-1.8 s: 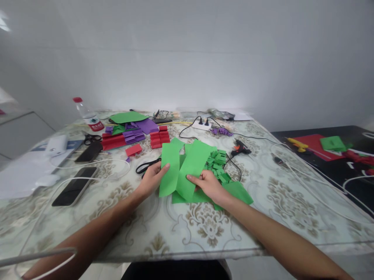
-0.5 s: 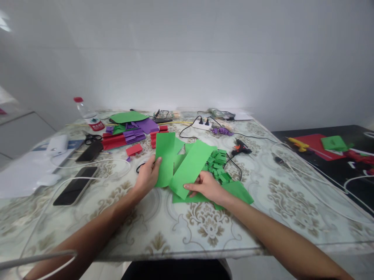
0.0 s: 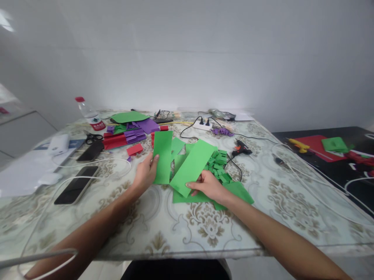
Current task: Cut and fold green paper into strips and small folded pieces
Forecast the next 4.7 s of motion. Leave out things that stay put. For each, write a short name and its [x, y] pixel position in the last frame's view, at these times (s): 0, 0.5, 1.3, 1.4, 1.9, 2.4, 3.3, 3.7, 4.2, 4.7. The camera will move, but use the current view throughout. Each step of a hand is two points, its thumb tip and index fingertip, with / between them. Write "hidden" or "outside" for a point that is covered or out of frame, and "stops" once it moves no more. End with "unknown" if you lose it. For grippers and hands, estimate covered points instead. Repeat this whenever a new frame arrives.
green paper strip: [162, 157] [162, 161] [162, 166] [162, 166] [162, 156] stops
wide green paper sheet: [194, 196] [194, 196] [194, 196] [190, 178] [188, 178] [188, 178] [185, 178] stops
right hand: [184, 186]/[186, 183] [182, 192]/[186, 187] [200, 171]/[198, 168] [201, 170]/[200, 167] [200, 170]/[199, 166] [200, 171]/[194, 163] [195, 171]/[194, 164] stops

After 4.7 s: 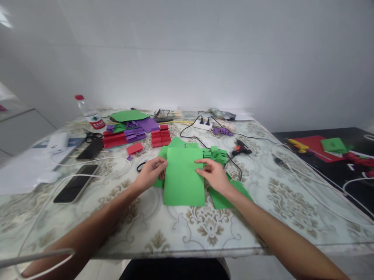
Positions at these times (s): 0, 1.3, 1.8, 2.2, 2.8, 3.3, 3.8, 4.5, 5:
wide green paper sheet: [185, 177] [185, 183] [184, 184] [189, 195] [192, 194] [188, 199] [190, 213] [193, 220] [195, 222]
left hand: [171, 162]/[167, 167] [171, 166]/[171, 169] [172, 169]/[173, 167] [178, 176]/[177, 172] [176, 170]/[170, 161] [180, 173]/[173, 179] [184, 182]/[178, 187] [187, 186]/[178, 191] [187, 188]/[180, 192]
right hand: [196, 170]/[195, 163] [196, 170]/[194, 164] [189, 172]/[188, 166] [186, 181]/[181, 174] [182, 184]/[182, 176] [179, 193]/[181, 178] [187, 172]/[189, 181] [184, 181]/[185, 178] [183, 182]/[186, 177]

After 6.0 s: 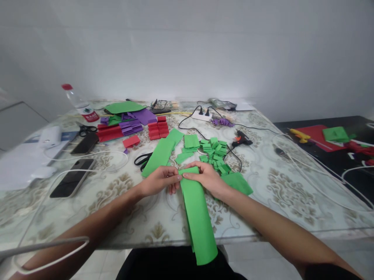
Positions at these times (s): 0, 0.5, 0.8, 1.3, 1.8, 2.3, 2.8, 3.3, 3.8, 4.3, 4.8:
wide green paper sheet: [198, 215] [200, 217] [201, 218] [202, 219] [203, 219] [203, 218] [202, 218] [198, 210] [196, 203] [199, 219] [178, 171]
left hand: [185, 177]/[177, 183] [182, 179]/[181, 174] [182, 181]/[182, 173] [182, 181]/[182, 174] [183, 182]/[182, 175] [183, 182]/[183, 175] [181, 172]/[179, 179] [179, 169]/[173, 176] [176, 167]/[170, 173] [183, 176]/[180, 180] [160, 154]/[156, 159]
right hand: [182, 174]/[185, 169] [183, 176]/[185, 169] [182, 176]/[185, 171] [182, 177]/[185, 171] [182, 178]/[185, 170] [182, 178]/[185, 171] [182, 178]/[185, 170] [187, 166]/[186, 170] [187, 164]/[186, 173] [178, 180]/[185, 188] [191, 169]/[193, 169]

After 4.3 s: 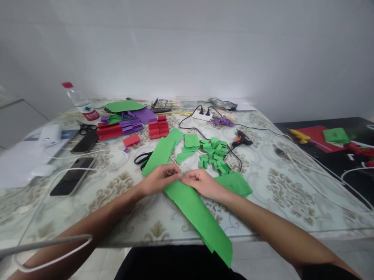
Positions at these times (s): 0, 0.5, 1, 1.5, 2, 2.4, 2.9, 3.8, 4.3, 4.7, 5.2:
wide green paper sheet: [199, 219] [178, 170] [173, 191] [169, 190] [170, 193] [174, 196] [176, 197] [170, 211] [170, 213] [168, 213] [173, 213]
left hand: [183, 175]/[180, 179] [160, 153]/[157, 158] [176, 179]/[175, 180] [183, 177]/[181, 178] [185, 175]/[183, 177] [185, 177]/[185, 179] [185, 177]/[184, 181] [183, 178]/[178, 179] stops
right hand: [178, 179]/[185, 188] [192, 168]/[193, 169] [185, 177]/[187, 172] [187, 169]/[190, 164] [185, 170]/[193, 175] [185, 169]/[193, 176] [186, 170]/[191, 175] [185, 175]/[186, 177] [186, 177]/[187, 179] [194, 172]/[195, 174] [187, 175]/[187, 177]

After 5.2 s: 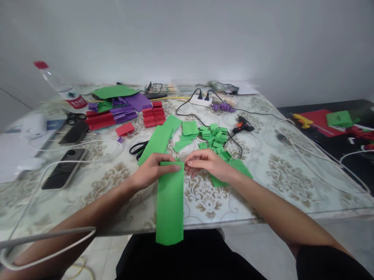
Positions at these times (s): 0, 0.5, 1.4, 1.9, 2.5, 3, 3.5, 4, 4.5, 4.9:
left hand: [182, 168]/[175, 171] [182, 168]/[176, 171] [182, 168]/[179, 171] [181, 167]/[184, 159] [181, 165]/[183, 158] [181, 166]/[181, 158] [182, 164]/[179, 160] [183, 166]/[180, 162] stops
right hand: [185, 164]/[185, 166] [183, 166]/[195, 171] [181, 172]/[187, 170] [181, 169]/[186, 168] [181, 172]/[186, 172] [181, 172]/[187, 171] [180, 172]/[187, 171] [180, 168]/[186, 170] stops

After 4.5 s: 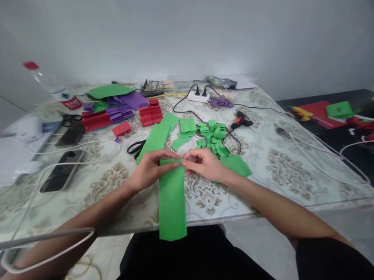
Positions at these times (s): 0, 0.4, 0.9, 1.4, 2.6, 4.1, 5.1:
wide green paper sheet: [172, 199] [172, 199] [171, 190] [171, 188] [177, 178] stops
left hand: [180, 164]/[179, 159] [180, 164]/[180, 158] [174, 154]/[173, 151] [171, 150]/[169, 152] [181, 164]/[176, 169] [176, 167]/[174, 170] [176, 168]/[175, 170]
right hand: [177, 165]/[183, 167] [178, 167]/[183, 167] [182, 155]/[186, 159] [184, 152]/[187, 157] [188, 145]/[189, 149] [182, 171]/[184, 169] [182, 168]/[181, 169]

